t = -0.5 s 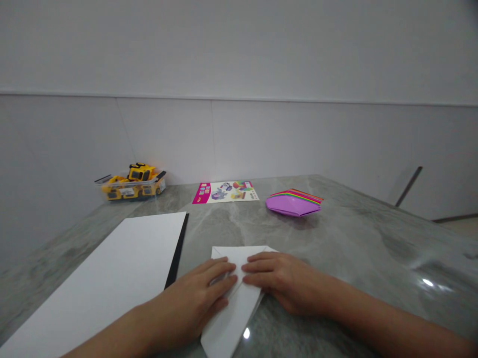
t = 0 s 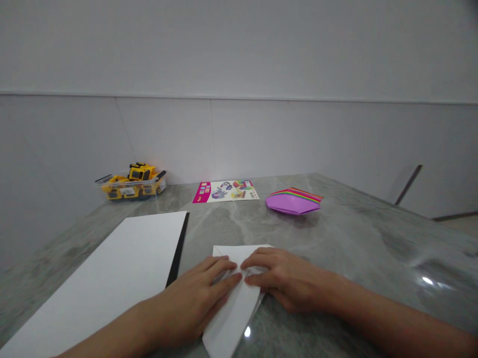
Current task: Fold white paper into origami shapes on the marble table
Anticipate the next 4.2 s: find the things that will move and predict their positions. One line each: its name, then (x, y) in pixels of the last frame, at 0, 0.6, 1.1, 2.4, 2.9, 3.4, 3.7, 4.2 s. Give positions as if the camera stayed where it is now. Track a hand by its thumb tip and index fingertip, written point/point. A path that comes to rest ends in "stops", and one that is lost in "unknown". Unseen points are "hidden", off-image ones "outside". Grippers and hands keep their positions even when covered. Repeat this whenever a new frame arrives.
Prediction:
folded white paper: (236, 288) (236, 288) (231, 280) (230, 290) (230, 288) (229, 296) (229, 295) (229, 305)
right hand: (263, 288)/(247, 291) (260, 292)/(253, 294) (248, 294)/(243, 293) (247, 304)/(249, 304) unknown

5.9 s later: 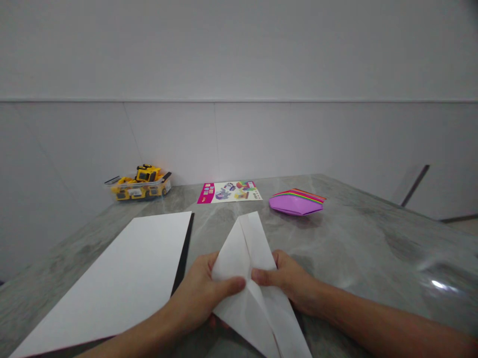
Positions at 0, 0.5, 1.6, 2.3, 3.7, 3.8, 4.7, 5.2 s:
folded white paper: (252, 286) (253, 282) (241, 274) (234, 249) (249, 282) (245, 283) (250, 287) (251, 297)
left hand: (247, 279)/(246, 275) (243, 273)/(242, 265) (227, 255)/(229, 276) (211, 236)/(207, 238) (250, 280)/(249, 260) (246, 272)/(245, 253) (252, 280)/(250, 259) (251, 297)/(249, 269)
right hand: (253, 279)/(244, 277) (249, 271)/(246, 278) (249, 295)/(241, 288) (251, 282)/(257, 289) (252, 256)/(249, 246) (250, 261)/(247, 249) (258, 239)/(258, 241) unknown

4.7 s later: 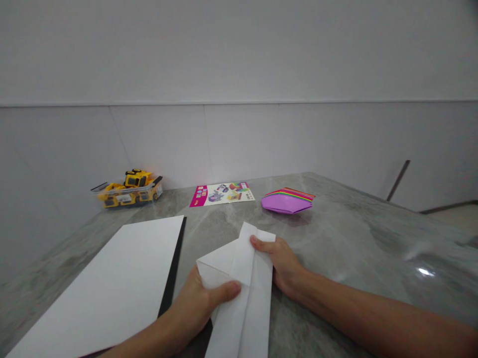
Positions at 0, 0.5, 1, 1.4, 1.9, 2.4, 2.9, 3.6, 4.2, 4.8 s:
folded white paper: (240, 288) (241, 299) (236, 297) (242, 300) (241, 305) (243, 306) (242, 302) (242, 305) (240, 306) (238, 306)
left hand: (241, 282)/(240, 260) (240, 299)/(240, 270) (215, 265)/(207, 242) (237, 310)/(243, 315) (235, 327)/(242, 318) (235, 334)/(247, 314) (233, 327)/(245, 304) (234, 321)/(244, 307) (232, 323)/(242, 309) (231, 336)/(244, 308)

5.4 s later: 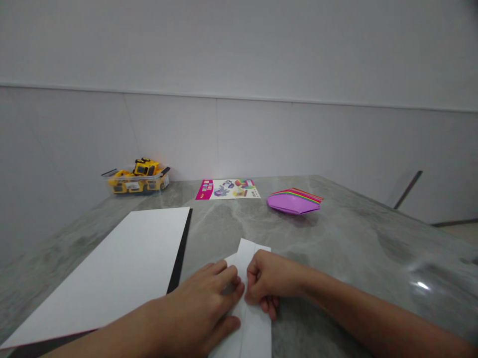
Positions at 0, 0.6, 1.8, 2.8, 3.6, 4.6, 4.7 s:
folded white paper: (243, 300) (243, 299) (241, 294) (241, 292) (239, 292) stops
left hand: (236, 324)/(250, 300) (237, 332)/(249, 301) (240, 314)/(255, 274) unknown
right hand: (253, 303)/(255, 301) (252, 308)/(255, 306) (248, 299)/(251, 300) (246, 310)/(251, 312) (247, 315)/(252, 322) (242, 336)/(251, 340) (241, 339)/(249, 341)

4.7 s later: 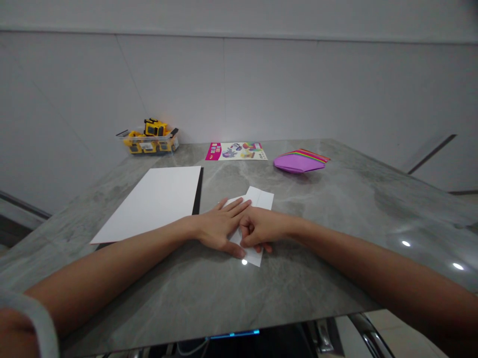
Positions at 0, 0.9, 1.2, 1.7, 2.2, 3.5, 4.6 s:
folded white paper: (243, 223) (247, 221) (247, 222) (247, 222) (248, 223) (242, 236) (242, 234)
right hand: (246, 247)/(251, 248) (250, 235)/(255, 234) (254, 224)/(258, 223) (256, 215)/(259, 215) (256, 212)/(259, 213) (259, 210)/(260, 211) unknown

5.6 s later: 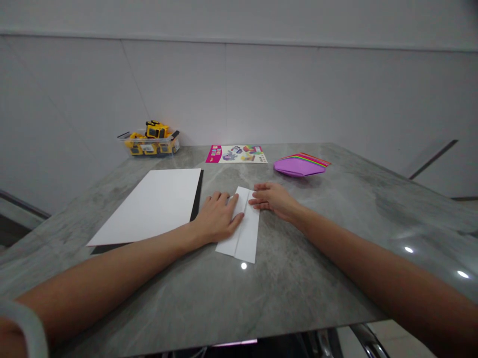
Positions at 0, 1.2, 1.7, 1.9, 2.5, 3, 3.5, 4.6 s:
folded white paper: (240, 222) (235, 176) (236, 198) (238, 197) (248, 200) (243, 224) (242, 228) (236, 197)
left hand: (244, 215)/(240, 197) (231, 201)/(227, 190) (240, 219)/(242, 206) (234, 211)/(238, 209) (249, 210)/(256, 206) (246, 214)/(239, 212) (247, 212)/(247, 208) (241, 219)/(242, 203)
right hand: (253, 196)/(253, 189) (259, 189)/(249, 183) (252, 213)/(240, 204) (259, 210)/(251, 207) (252, 190)/(248, 182) (253, 218)/(236, 196) (240, 218)/(234, 205) (251, 209)/(245, 207)

